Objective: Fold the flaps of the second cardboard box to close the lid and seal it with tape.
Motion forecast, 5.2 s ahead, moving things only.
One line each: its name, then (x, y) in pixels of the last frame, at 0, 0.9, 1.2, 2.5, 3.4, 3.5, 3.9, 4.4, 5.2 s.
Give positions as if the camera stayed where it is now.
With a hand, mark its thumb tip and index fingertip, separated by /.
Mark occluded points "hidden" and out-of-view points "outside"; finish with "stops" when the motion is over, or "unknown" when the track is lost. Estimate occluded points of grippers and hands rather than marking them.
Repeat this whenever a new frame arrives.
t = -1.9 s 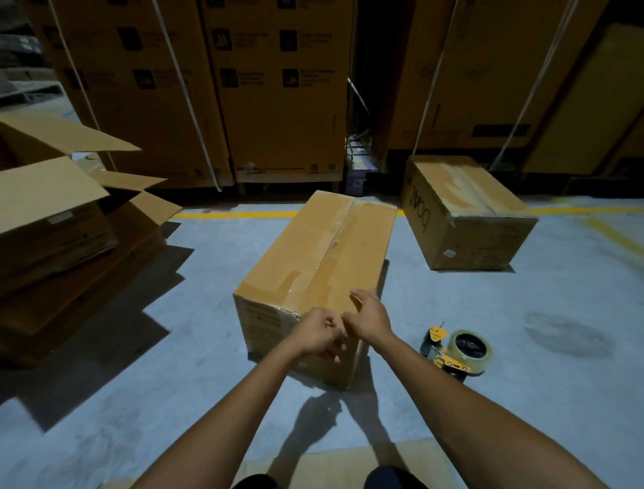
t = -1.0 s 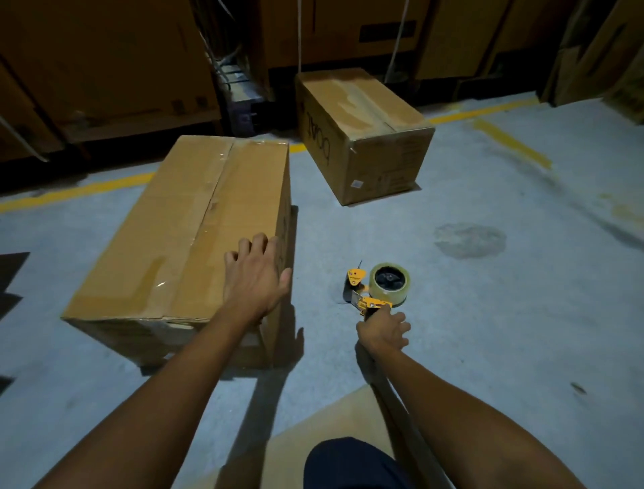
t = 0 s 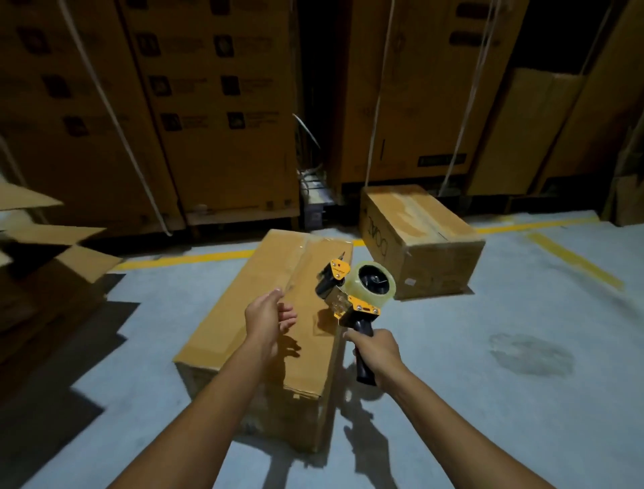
yellow and black tape dispenser: (357, 300) (245, 296) (230, 295) (208, 327) (196, 335) (195, 336) (199, 335) (205, 341) (217, 356)
left hand: (277, 290)/(285, 298) (190, 314)/(209, 334) (193, 332)/(192, 348) (170, 373)/(165, 370) (197, 364)/(190, 352) (202, 364)/(191, 352) (201, 370)/(182, 352) (181, 388)/(184, 354) (178, 393)/(196, 370)
right hand: (346, 337)/(354, 347) (251, 328)/(265, 339) (241, 324)/(257, 332) (236, 346)/(249, 339) (222, 362)/(224, 360) (222, 362)/(224, 361) (229, 363)/(233, 364) (237, 366)/(235, 362) (257, 376)/(254, 380)

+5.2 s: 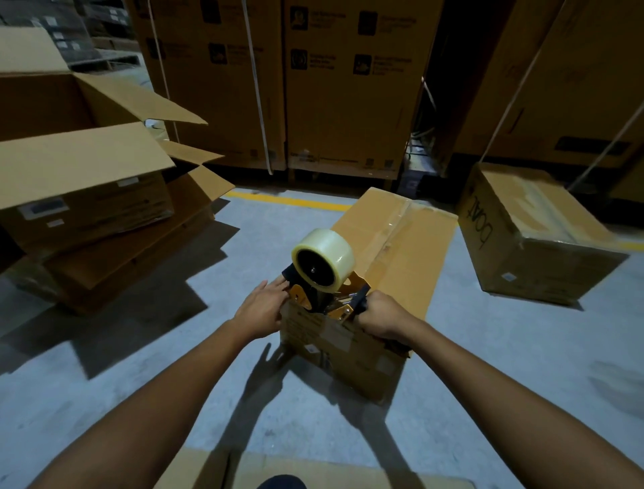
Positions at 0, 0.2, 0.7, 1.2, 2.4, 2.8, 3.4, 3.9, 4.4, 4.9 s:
yellow and black tape dispenser: (326, 290) (351, 300) (361, 306) (377, 318) (442, 359) (440, 368) (466, 389) (484, 379) (482, 391) (488, 393)
left hand: (280, 312)/(295, 297) (277, 313)/(303, 279) (301, 326)/(323, 296) (321, 339)/(335, 322) (379, 371)/(406, 338) (385, 370)/(407, 342) (391, 368)/(412, 334) (430, 331)/(425, 313) (422, 328)/(424, 295) (423, 318)/(420, 321)
right hand: (355, 320)/(356, 322) (383, 334)/(385, 335) (396, 340)/(400, 345) (414, 353)/(419, 356) (503, 409)/(504, 407) (487, 424)/(487, 424) (494, 449)/(504, 448) (473, 414)/(481, 425) (461, 406)/(464, 414) (469, 354)/(476, 355)

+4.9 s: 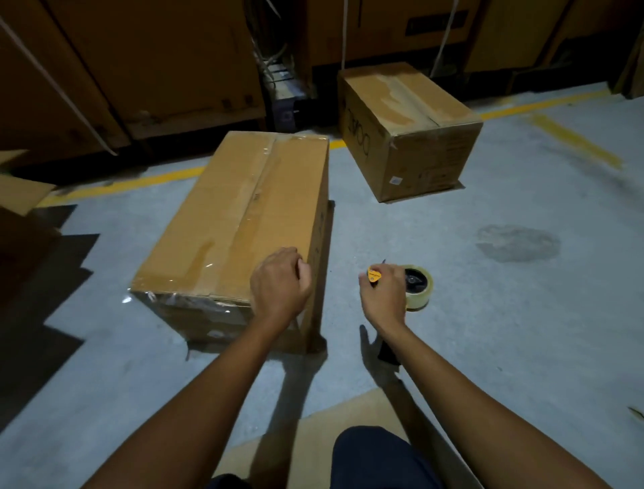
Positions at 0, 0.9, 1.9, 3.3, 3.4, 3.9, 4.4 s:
left hand: (298, 260)/(300, 264) (273, 277)/(276, 274) (256, 281)/(258, 273) (143, 265)/(156, 261) (131, 269)/(149, 266) (109, 264)/(163, 271) (116, 284)/(154, 282)
right hand: (362, 273)/(371, 270) (286, 280)/(280, 274) (263, 318)/(271, 284) (178, 303)/(182, 275) (184, 303)/(182, 273) (160, 291)/(186, 273) (153, 289)/(180, 269)

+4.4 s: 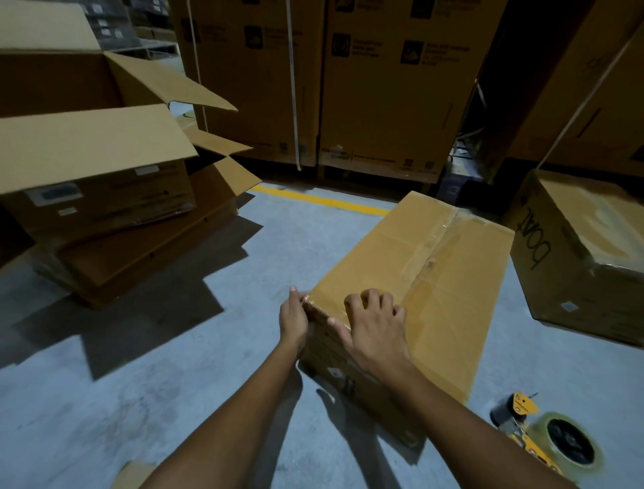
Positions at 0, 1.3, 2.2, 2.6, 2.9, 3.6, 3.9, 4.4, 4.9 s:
taped brown cardboard box: (406, 311) (406, 311) (406, 311) (410, 309) (436, 331) outside outside outside outside
left hand: (291, 287)/(314, 298) (387, 351)/(379, 316) (364, 306)/(344, 281) (349, 294)/(319, 298) (377, 276)/(348, 281) (622, 154)/(591, 166) outside outside outside
right hand: (332, 314)/(351, 304) (393, 369)/(405, 343) (446, 363)/(487, 349) (446, 363)/(465, 377) (530, 346)/(526, 354) outside outside outside outside

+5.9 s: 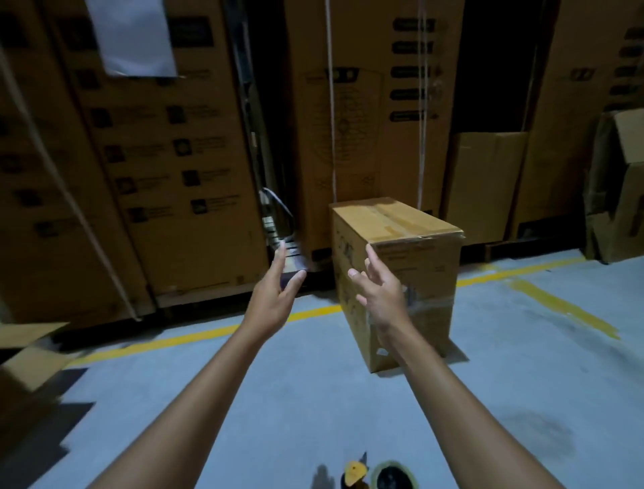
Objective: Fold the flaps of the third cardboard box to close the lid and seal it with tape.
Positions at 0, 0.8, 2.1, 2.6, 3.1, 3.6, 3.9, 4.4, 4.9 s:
cardboard box with open flaps: outside outside outside (2, 376) (171, 458) (179, 473) (178, 482) (170, 485) (169, 475)
left hand: (303, 269)/(282, 238) outside outside outside outside outside outside outside outside
right hand: (348, 271)/(367, 247) outside outside (40, 413)/(42, 387) outside outside outside outside outside

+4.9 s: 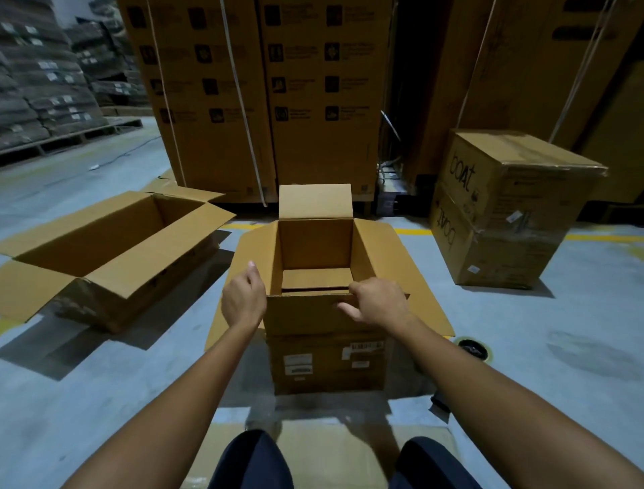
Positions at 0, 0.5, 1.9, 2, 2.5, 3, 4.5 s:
left hand: (248, 262)/(261, 292) (316, 314)/(313, 302) (289, 223)/(285, 211) (285, 221)/(280, 207) (276, 204)/(283, 205) (294, 228)/(293, 223) (236, 307)/(217, 313)
right hand: (336, 300)/(356, 295) (336, 314)/(342, 313) (338, 211)/(343, 211) (339, 205)/(344, 208) (361, 199)/(360, 206) (339, 234)/(340, 234) (304, 319)/(304, 314)

